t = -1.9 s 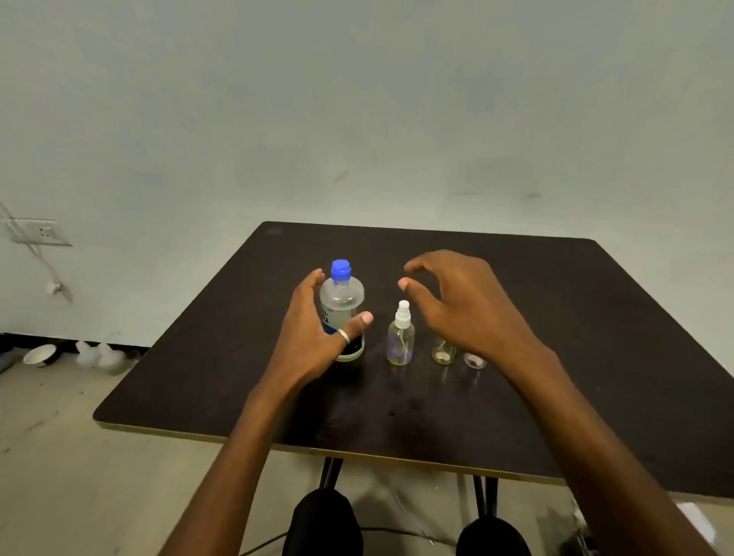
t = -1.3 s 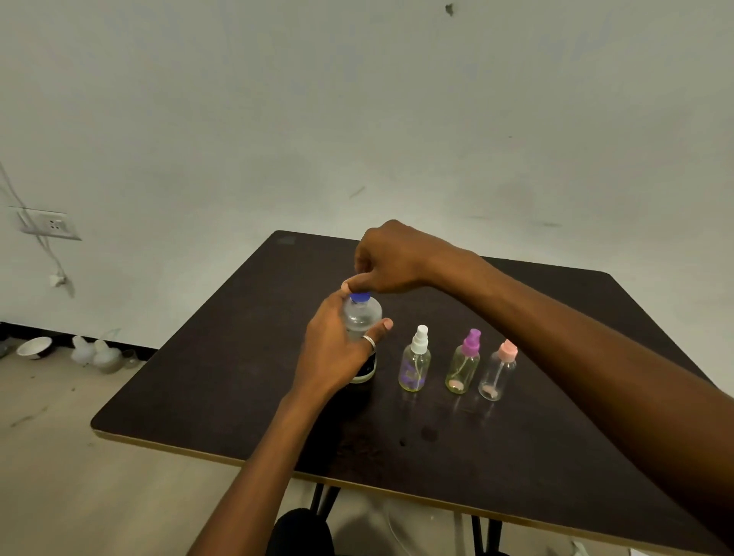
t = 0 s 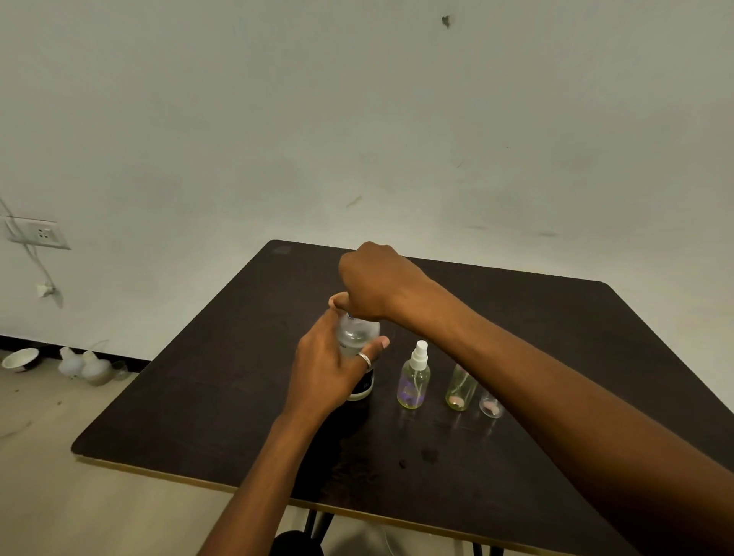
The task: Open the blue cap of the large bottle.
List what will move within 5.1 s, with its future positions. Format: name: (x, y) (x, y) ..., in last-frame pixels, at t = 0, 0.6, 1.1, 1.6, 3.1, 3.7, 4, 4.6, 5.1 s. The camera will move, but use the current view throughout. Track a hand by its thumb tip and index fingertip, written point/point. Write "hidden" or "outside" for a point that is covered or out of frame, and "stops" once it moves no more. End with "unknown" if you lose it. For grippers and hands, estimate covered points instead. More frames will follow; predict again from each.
blue screw cap: hidden (356, 297) (351, 301) (356, 309) (353, 314) (356, 299) (360, 293) (372, 309) (379, 318)
right hand: (333, 298)/(361, 292) (333, 305)/(356, 300) (353, 309)/(354, 308) (333, 294)/(371, 293) (332, 296)/(369, 298) (337, 303)/(373, 301) (355, 300)/(350, 291) (375, 313)/(370, 309) (371, 314)/(368, 297)

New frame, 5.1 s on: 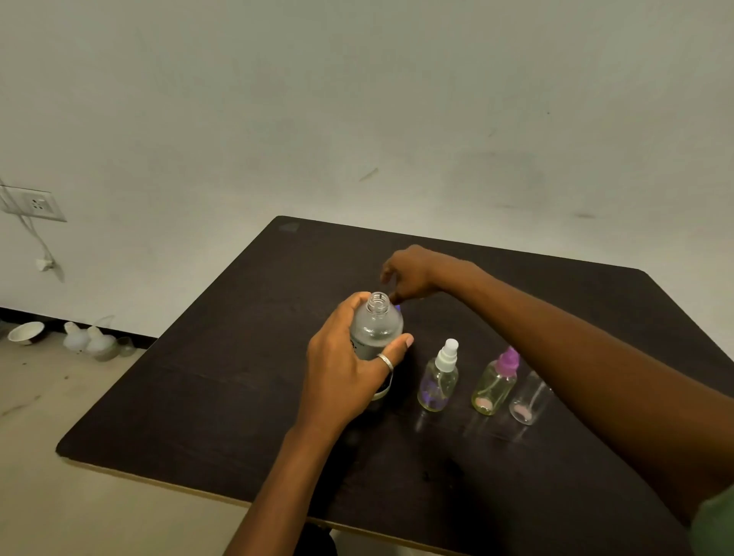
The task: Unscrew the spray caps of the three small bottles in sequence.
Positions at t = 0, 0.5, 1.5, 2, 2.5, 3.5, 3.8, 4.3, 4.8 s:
left hand: (409, 340)/(376, 294) (411, 353)/(343, 304) (470, 384)/(441, 362) (468, 386)/(447, 362) stops
right hand: (388, 302)/(384, 283) (429, 289)/(428, 285) (426, 354)/(459, 355) (447, 363)/(435, 362) (440, 362)/(455, 357) (446, 361)/(445, 358) (430, 350)/(465, 350) (430, 352)/(452, 348) (442, 359)/(447, 356)

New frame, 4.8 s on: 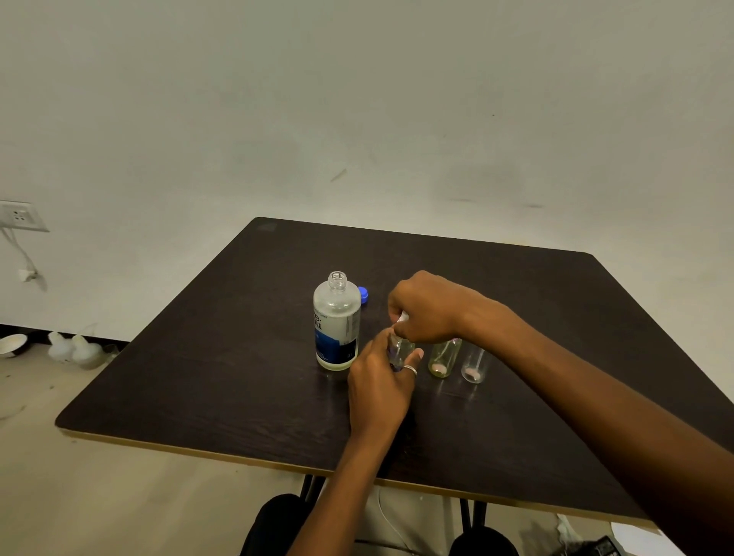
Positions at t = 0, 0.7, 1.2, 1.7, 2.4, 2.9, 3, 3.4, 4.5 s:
white spray cap with tube: (403, 319) (445, 230) (401, 287) (400, 301) stops
left hand: (421, 349)/(403, 330) (420, 349)/(403, 329) (418, 348)/(399, 326) (418, 348)/(396, 324) (418, 348)/(394, 323) (420, 349)/(396, 324) (420, 349)/(396, 325) (429, 353)/(381, 316) (470, 368)/(452, 347)
right hand: (395, 327)/(401, 325) (426, 252)/(423, 253) (399, 303)/(392, 285) (397, 319)/(397, 297) (391, 320)/(398, 301) (385, 297)/(414, 290) (388, 289)/(415, 283) (407, 268)/(427, 265) (447, 348)/(453, 343)

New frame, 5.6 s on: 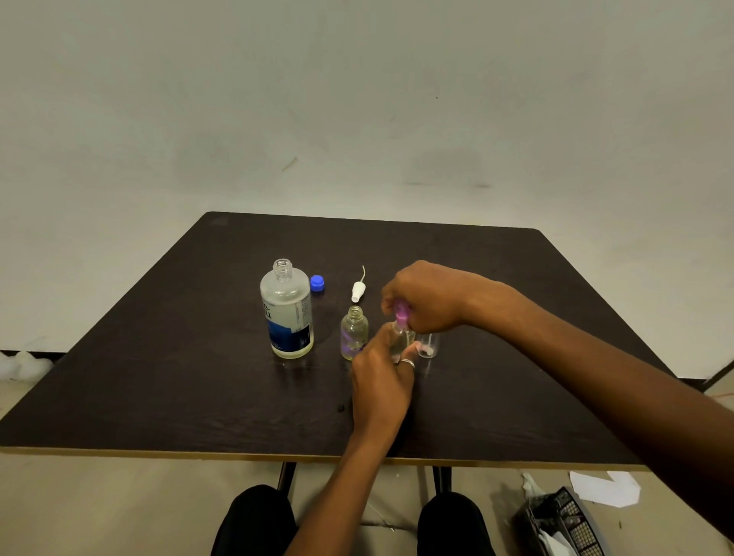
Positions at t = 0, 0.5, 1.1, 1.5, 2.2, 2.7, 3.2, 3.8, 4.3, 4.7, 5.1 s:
purple spray cap with tube: (403, 311) (404, 311) (405, 308) (405, 311) (392, 241) (385, 280) (388, 288) (385, 290) (387, 289) (377, 290) (377, 290)
right hand: (403, 318)/(395, 315) (397, 317)/(393, 310) (387, 317)/(409, 312) (410, 316)/(398, 320) (396, 243)/(388, 246) (383, 299)/(377, 277) (386, 307)/(379, 286) (386, 307)/(380, 286) (385, 305)/(381, 283) (386, 305)/(381, 277) (401, 277)/(401, 270)

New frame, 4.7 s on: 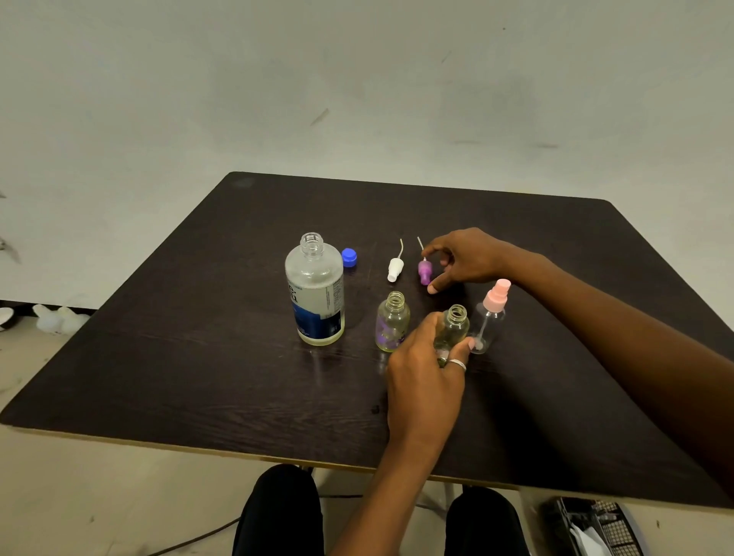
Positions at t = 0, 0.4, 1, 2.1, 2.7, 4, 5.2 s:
pink spray cap with tube: (497, 295) (497, 295) (501, 296) (552, 307) (550, 310) (565, 304) (486, 275)
small clear colourless bottle: (485, 327) (485, 327) (485, 329) (533, 341) (531, 341) (540, 343) (543, 333)
left hand: (470, 337)/(456, 317) (472, 339)/(448, 311) (487, 358)/(434, 309) (556, 349)/(541, 322) (555, 349)/(538, 328) (556, 349)/(545, 325) (554, 340)/(543, 316)
right hand: (428, 288)/(422, 254) (452, 258)/(450, 249) (495, 308)/(485, 292) (527, 312)/(570, 322) (520, 311)/(569, 317) (551, 314)/(543, 310) (477, 292)/(480, 266)

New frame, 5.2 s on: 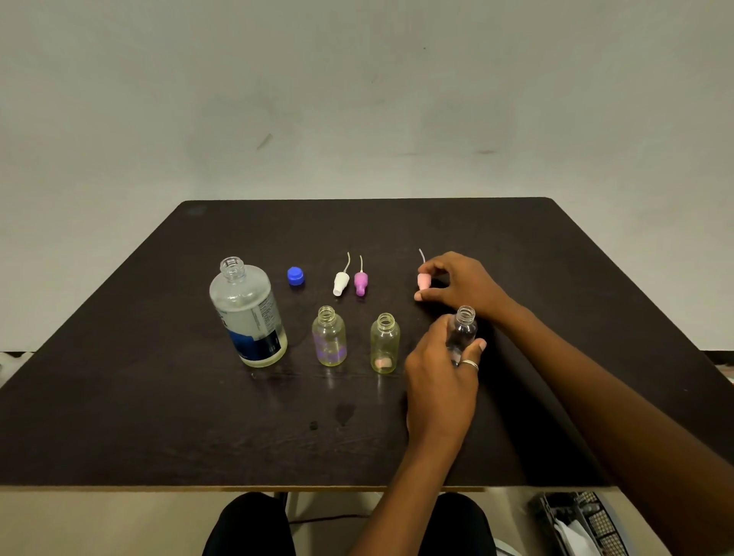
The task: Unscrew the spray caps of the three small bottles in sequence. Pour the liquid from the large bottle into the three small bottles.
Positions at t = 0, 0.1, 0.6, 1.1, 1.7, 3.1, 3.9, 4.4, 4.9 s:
large clear bottle with blue label: (249, 314) (249, 314) (249, 314) (249, 314) (249, 314) (249, 314) (250, 314) (263, 293) (344, 285)
small bottle with purple label: (329, 337) (329, 337) (329, 337) (329, 337) (329, 337) (312, 334) (139, 338) (169, 290) (237, 316)
small clear colourless bottle: (461, 334) (461, 334) (460, 335) (461, 338) (442, 366) stops
left hand: (481, 338)/(470, 316) (481, 338)/(467, 315) (480, 339)/(464, 314) (485, 342)/(454, 312) (483, 373)/(432, 325) (338, 347)/(307, 320) (168, 344)/(110, 315) (202, 300)/(153, 260) (273, 345)/(234, 274)
right hand: (418, 298)/(421, 273) (419, 300)/(420, 273) (418, 299)/(420, 266) (423, 305)/(427, 263) (463, 249)/(454, 242) (350, 256)/(344, 242) (208, 347)/(264, 287) (222, 316)/(277, 269) (294, 329)/(353, 238)

